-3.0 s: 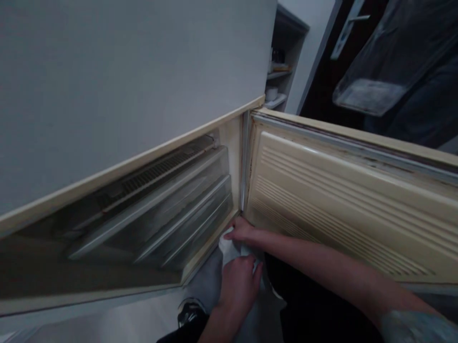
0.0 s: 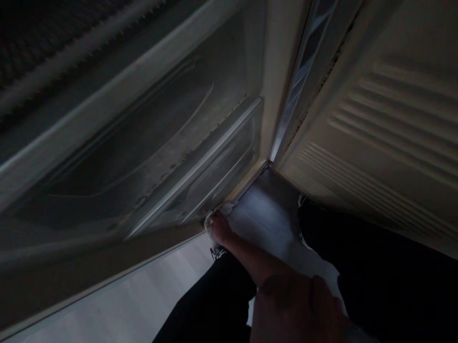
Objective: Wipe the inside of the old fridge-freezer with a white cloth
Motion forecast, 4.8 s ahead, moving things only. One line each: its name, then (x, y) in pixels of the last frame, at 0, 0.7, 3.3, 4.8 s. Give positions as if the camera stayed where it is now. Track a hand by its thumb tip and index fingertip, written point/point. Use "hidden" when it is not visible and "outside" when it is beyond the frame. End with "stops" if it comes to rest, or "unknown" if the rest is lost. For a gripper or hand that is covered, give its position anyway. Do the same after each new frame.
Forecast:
white cloth: (223, 208) (157, 269) hidden hidden
left hand: (328, 293)/(323, 304) (406, 340)/outside unknown

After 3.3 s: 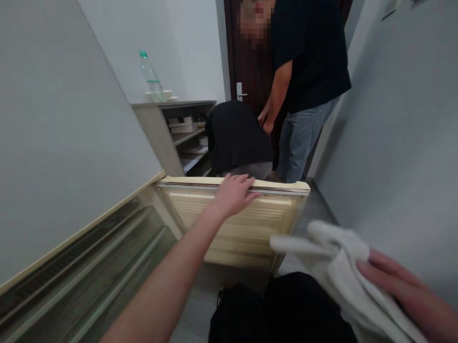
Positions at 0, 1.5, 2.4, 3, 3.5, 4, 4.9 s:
white cloth: hidden hidden (301, 183) (289, 228) (280, 256) (323, 224) (250, 182)
cream freezer door: (236, 221) (235, 220) (228, 212) hidden hidden hidden (228, 211)
left hand: (263, 194)/(257, 182) (273, 223)/(280, 210) (221, 173)/(214, 175) unknown

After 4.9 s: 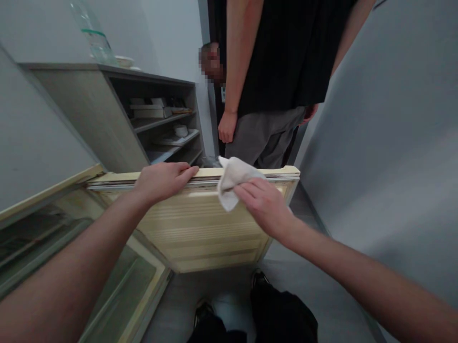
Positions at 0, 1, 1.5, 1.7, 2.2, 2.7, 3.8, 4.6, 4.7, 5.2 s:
white cloth: (235, 181) hidden hidden (157, 261) (193, 310) (261, 283) (99, 294) (122, 236) (125, 237) (186, 238)
cream freezer door: (204, 219) (224, 214) (223, 212) (205, 208) (204, 206) (215, 216) (212, 240) (217, 234) stops
left hand: (196, 169)/(188, 176) (198, 168)/(189, 180) (196, 168)/(189, 178) (196, 165)/(187, 176) (196, 164)/(179, 174) (212, 222)/(205, 218) (84, 289)/(100, 288) (148, 220)/(156, 231) (152, 220)/(161, 231) (210, 230)/(216, 232)

